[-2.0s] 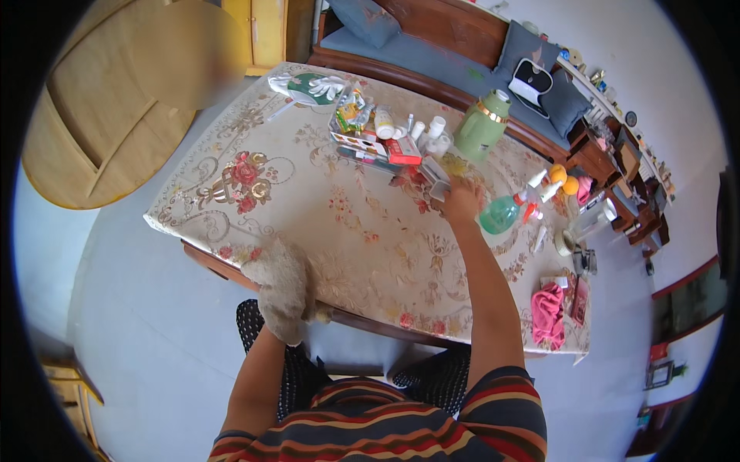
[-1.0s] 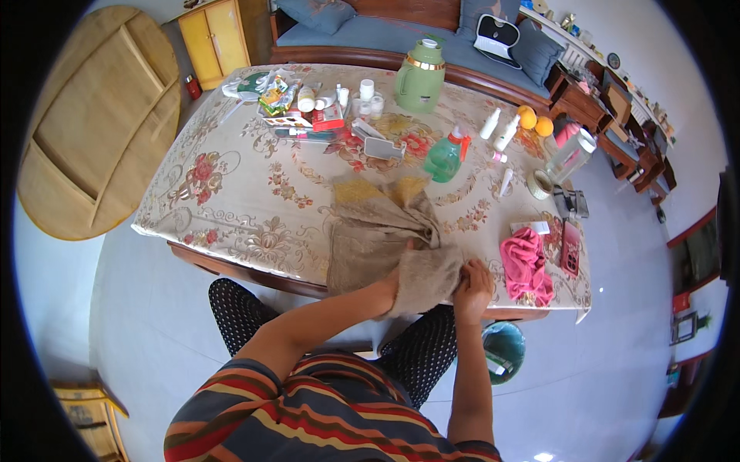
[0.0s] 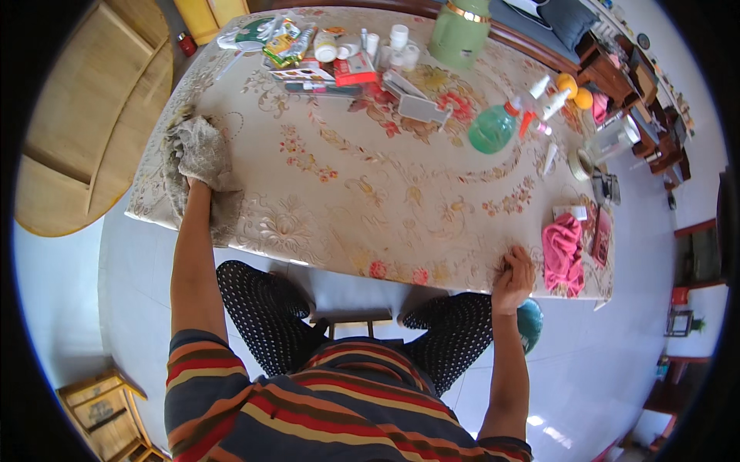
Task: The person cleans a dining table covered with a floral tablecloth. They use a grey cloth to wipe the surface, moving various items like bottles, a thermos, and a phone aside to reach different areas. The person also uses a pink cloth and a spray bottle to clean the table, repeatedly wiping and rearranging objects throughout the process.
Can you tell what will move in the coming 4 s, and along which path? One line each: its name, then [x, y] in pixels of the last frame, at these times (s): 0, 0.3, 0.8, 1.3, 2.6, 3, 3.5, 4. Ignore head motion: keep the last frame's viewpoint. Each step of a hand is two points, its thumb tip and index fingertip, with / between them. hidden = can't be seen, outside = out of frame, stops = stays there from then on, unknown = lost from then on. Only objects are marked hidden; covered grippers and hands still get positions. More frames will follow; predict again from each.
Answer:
grey cloth: [202, 167] [272, 177] [425, 206] [239, 165] [316, 178] [375, 212] [351, 258] [364, 206]
left hand: [224, 133]/[220, 120] [311, 154]/[309, 135] [479, 247]/[492, 230] [249, 157]/[252, 138] [339, 166]/[354, 157] [419, 257]/[429, 229] [343, 248]/[357, 249] [397, 197]/[388, 165]
right hand: [514, 269]/[509, 258] [509, 265]/[506, 257] [516, 263]/[519, 248] [526, 270]/[525, 259] [507, 264]/[504, 258] [455, 264]/[460, 241] [382, 268]/[393, 262] [485, 235]/[494, 217]

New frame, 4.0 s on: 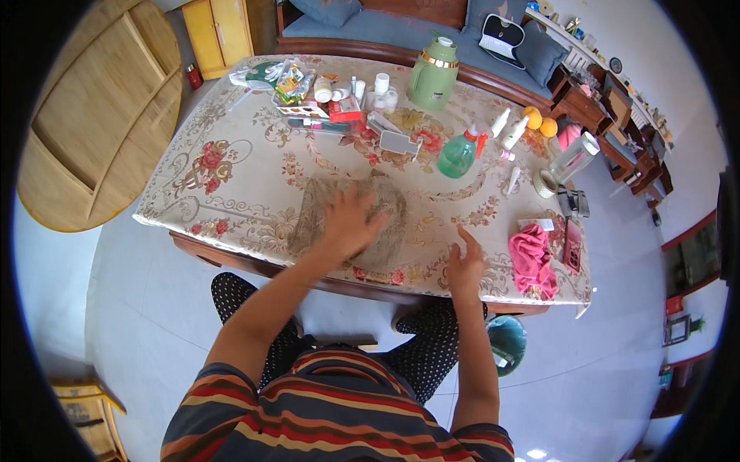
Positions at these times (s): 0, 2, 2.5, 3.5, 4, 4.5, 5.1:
grey cloth: [349, 222] [174, 165] [195, 210] [338, 201] [244, 138] [230, 128] [327, 224]
left hand: [377, 213]/[370, 187] [177, 153]/[170, 149] [211, 212]/[198, 200] [355, 207]/[356, 185] [254, 131]/[248, 119] [248, 122]/[237, 113] [365, 238]/[359, 210]
right hand: [456, 246]/[462, 230] [508, 281]/[501, 270] [487, 269]/[483, 263] [493, 277]/[488, 266] [502, 285]/[496, 277] [498, 286]/[492, 279] [481, 268]/[477, 263]

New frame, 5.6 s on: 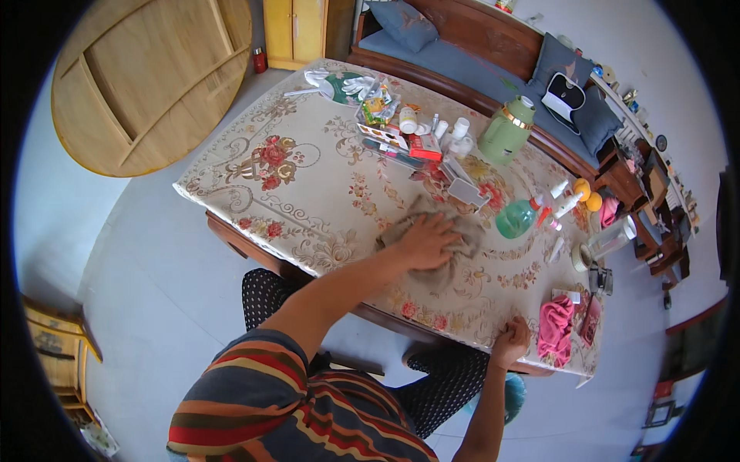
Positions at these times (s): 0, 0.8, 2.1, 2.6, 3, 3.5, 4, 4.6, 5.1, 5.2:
grey cloth: [434, 243] [257, 133] [451, 289] [514, 312] [522, 326] [522, 326] [497, 304] [423, 260] [529, 326] [541, 340]
pink cloth: [555, 330] [555, 330] [555, 330] [554, 327] [589, 310] [411, 261] [345, 209] [334, 203] stops
left hand: [448, 255]/[456, 235] [271, 130]/[266, 118] [460, 307]/[466, 278] [518, 336]/[526, 310] [535, 323]/[534, 273] [432, 254]/[450, 235] [346, 196]/[354, 182] [363, 257]/[372, 235] [355, 253]/[358, 233] [355, 252]/[357, 234]
right hand: [514, 330]/[510, 326] [525, 341]/[522, 335] [512, 334]/[512, 331] [553, 333]/[563, 325] [610, 315]/[612, 301] [463, 266]/[482, 241] [508, 289]/[529, 278] [384, 248]/[391, 227] [512, 310]/[520, 295] [529, 325]/[536, 311]

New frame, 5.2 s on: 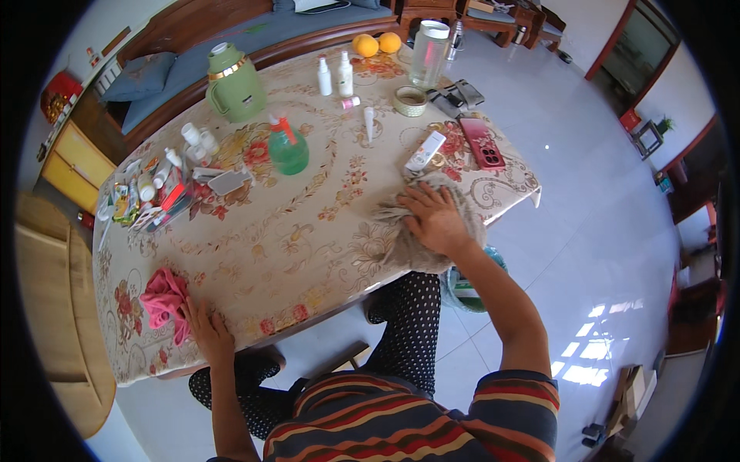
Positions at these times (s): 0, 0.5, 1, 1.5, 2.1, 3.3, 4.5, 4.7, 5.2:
grey cloth: [431, 222] [423, 221] [410, 215] stops
small white box: [425, 151] [425, 151] [440, 124] [470, 97] [406, 97] [146, 154] [129, 195] stops
roll of tape: [410, 100] [410, 100] [410, 100] [410, 100] [407, 111] [150, 178] [155, 166] stops
left hand: [213, 315]/[202, 301] [215, 314]/[205, 300] [214, 315]/[205, 303] [214, 316]/[207, 304] [220, 320]/[210, 307] [239, 311]/[227, 299] [239, 310]/[228, 295] [236, 312]/[225, 297] [231, 313]/[220, 299]
right hand: [409, 216]/[404, 196] [394, 219]/[389, 200] [440, 142]/[449, 129] [464, 110]/[479, 106] [412, 112]/[415, 100] [156, 165]/[160, 152] [139, 212]/[133, 191] [175, 205]/[156, 186] [288, 108]/[283, 92]

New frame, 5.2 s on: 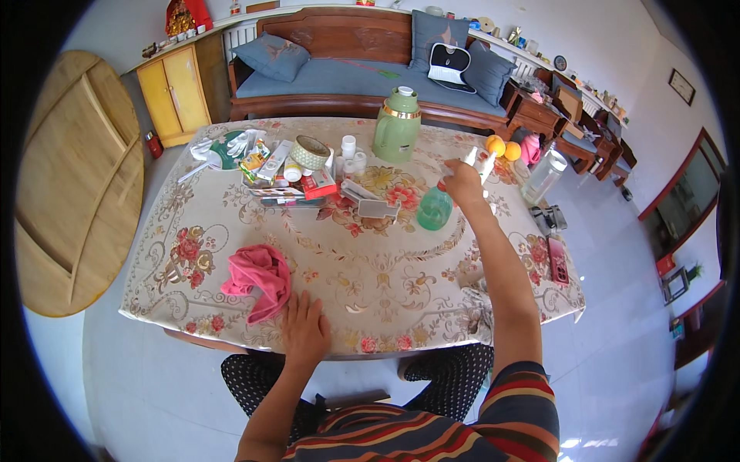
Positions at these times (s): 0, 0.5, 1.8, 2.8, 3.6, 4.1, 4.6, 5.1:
grey cloth: [478, 310] [478, 310] [478, 310] [478, 310] [503, 301] [416, 261] [427, 214] [433, 217]
green spray bottle: [435, 208] [367, 178] stops
small white tube: [492, 216] [492, 216] hidden [461, 168] [459, 189] stops
small pink and white bottle: [482, 192] [482, 192] [471, 193] [463, 163] [461, 183] stops
left hand: [322, 319]/[317, 303] [323, 322]/[318, 306] [313, 328]/[310, 311] [313, 328]/[311, 311] [317, 323]/[314, 306] [292, 312]/[286, 294] stops
right hand: [448, 177]/[447, 161] [372, 150]/[373, 136] [476, 202]/[481, 192] [466, 171]/[469, 161] [481, 291]/[495, 269] [386, 259]/[387, 240] [400, 198]/[403, 188] [408, 206]/[411, 191]

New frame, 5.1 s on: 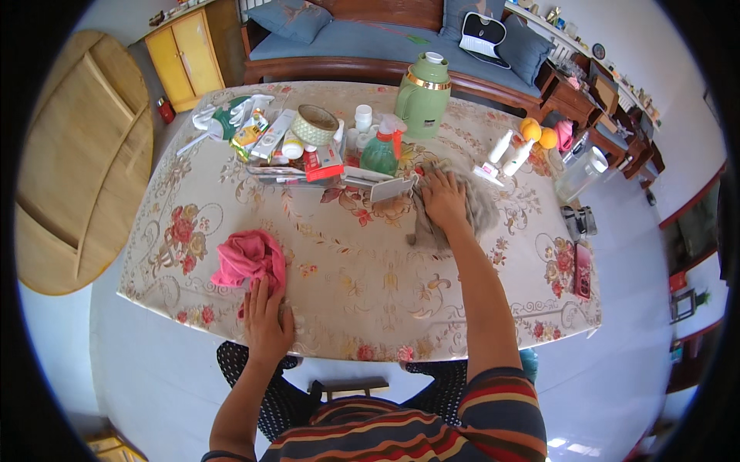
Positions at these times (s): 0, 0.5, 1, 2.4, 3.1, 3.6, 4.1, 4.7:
grey cloth: [453, 208] [367, 252] [214, 315] [458, 301] [523, 316] stops
pink cloth: [250, 262] [249, 255] [120, 359] [284, 290] [283, 298] stops
pink smartphone: [582, 270] [582, 270] [582, 270] [582, 270] [582, 270] [575, 260] [563, 277] [453, 316]
left hand: [285, 311]/[279, 291] [262, 274]/[255, 254] [114, 368]/[115, 356] [305, 299]/[298, 269] [419, 328]/[423, 304] [419, 330]/[422, 306] [442, 328]/[443, 307] [449, 319]/[458, 309]
right hand: [426, 190]/[431, 173] [336, 234]/[339, 214] [186, 334]/[172, 318] [425, 287]/[431, 263] [530, 287]/[542, 272] [564, 273]/[582, 264] [566, 284]/[554, 277] [553, 227]/[571, 215]

